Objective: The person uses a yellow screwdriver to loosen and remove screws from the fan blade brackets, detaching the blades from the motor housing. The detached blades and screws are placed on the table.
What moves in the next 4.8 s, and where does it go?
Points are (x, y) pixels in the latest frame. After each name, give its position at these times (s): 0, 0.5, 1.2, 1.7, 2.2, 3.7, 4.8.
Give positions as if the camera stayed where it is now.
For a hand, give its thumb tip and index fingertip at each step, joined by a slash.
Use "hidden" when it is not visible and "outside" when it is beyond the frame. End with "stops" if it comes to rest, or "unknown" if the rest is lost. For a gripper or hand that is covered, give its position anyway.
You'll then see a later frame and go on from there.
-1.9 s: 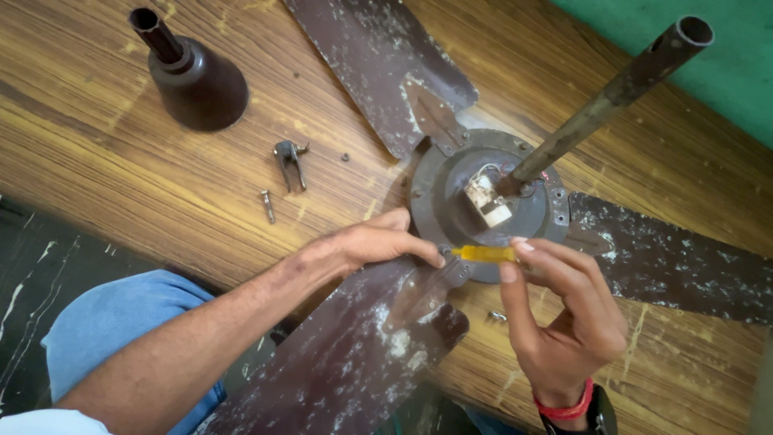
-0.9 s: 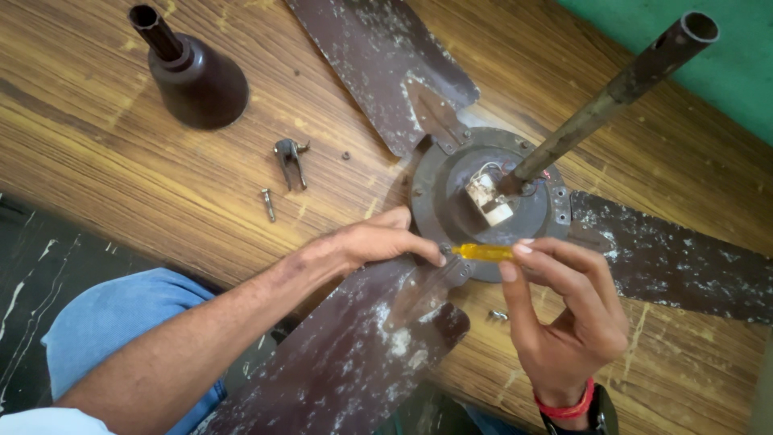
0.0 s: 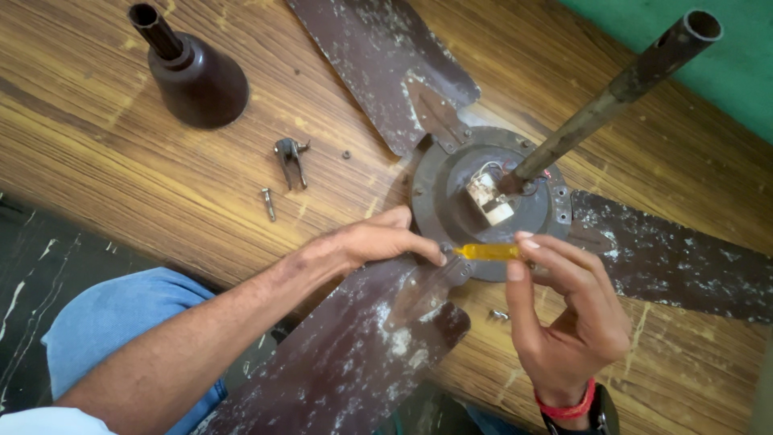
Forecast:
brown paint-flecked fan blade: (338, 360) (338, 361) (339, 361) (339, 361) (338, 361) (356, 337) (356, 337)
right hand: (519, 260)/(531, 241) (506, 260)/(528, 241) (508, 260)/(530, 240) (508, 259)/(532, 240) (497, 263)/(520, 244) (509, 264)/(524, 242) (502, 265)/(516, 241)

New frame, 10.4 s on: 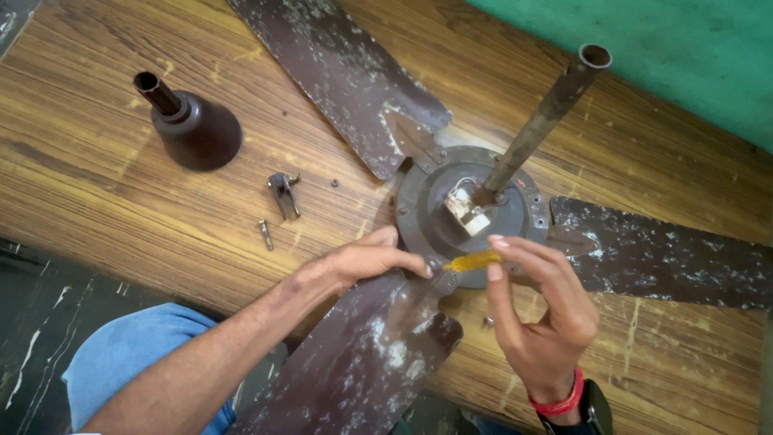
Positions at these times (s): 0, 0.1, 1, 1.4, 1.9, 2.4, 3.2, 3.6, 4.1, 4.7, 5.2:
yellow screwdriver: (472, 260) (474, 259) (499, 275) (508, 280) (546, 309) (536, 296) (537, 302) (541, 306) (540, 306) (547, 297) (557, 288)
brown paint-flecked fan blade: (350, 364) (350, 363) (350, 363) (349, 363) (350, 362) (349, 359) (349, 359) (348, 360) (349, 361) (339, 368) (281, 399)
small metal screw: (432, 262) (432, 262) (434, 263) (469, 287) (508, 316) hidden hidden (509, 315) (510, 315) (519, 314) (519, 314)
left hand: (425, 273)/(432, 258) (425, 271)/(429, 255) (427, 273)/(438, 263) (424, 272)/(429, 255) (425, 264)/(430, 259) (423, 265)/(428, 253) (423, 264)/(430, 249) (422, 263)/(429, 248) (424, 264)/(427, 256) (424, 272)/(426, 270) (403, 318)/(409, 300)
right hand: (494, 260)/(497, 241) (500, 263)/(505, 245) (440, 283)/(443, 263) (473, 276)/(471, 263) (520, 323)/(506, 308) (527, 313)/(514, 297) (514, 308)/(504, 304) (515, 315)/(507, 304) (515, 323)/(505, 310) (528, 316)/(514, 299) (540, 304)/(524, 283)

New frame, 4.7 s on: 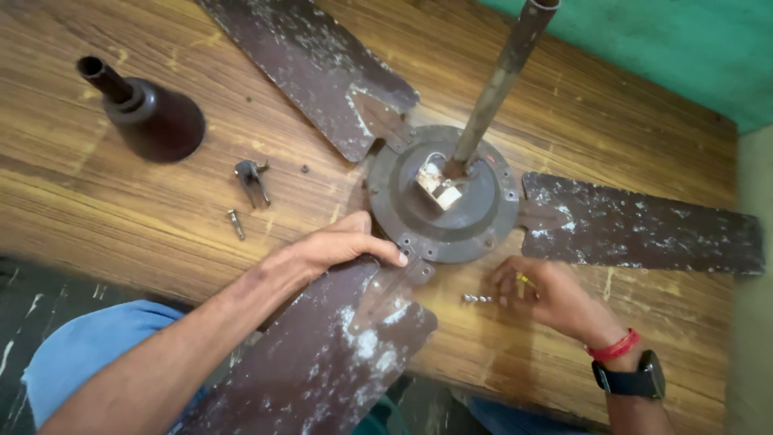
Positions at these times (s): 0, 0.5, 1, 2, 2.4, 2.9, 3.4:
yellow screwdriver: (523, 280) (532, 270) (535, 256) (562, 274) (577, 299) (573, 317) (570, 326)
brown paint-flecked fan blade: (312, 360) (252, 395) outside (69, 156) (33, 164) (10, 167) outside
left hand: (399, 260)/(401, 258) (378, 308)/(386, 289) (254, 280)/(284, 276) (253, 241)/(260, 236) (250, 215)/(271, 206) (249, 286)/(256, 198) (226, 258)/(235, 196)
right hand: (505, 299)/(490, 283) (517, 287)/(501, 267) (509, 269)/(508, 248) (530, 274)/(530, 256) (545, 289)/(549, 274) (545, 307)/(552, 292) (542, 314)/(550, 297)

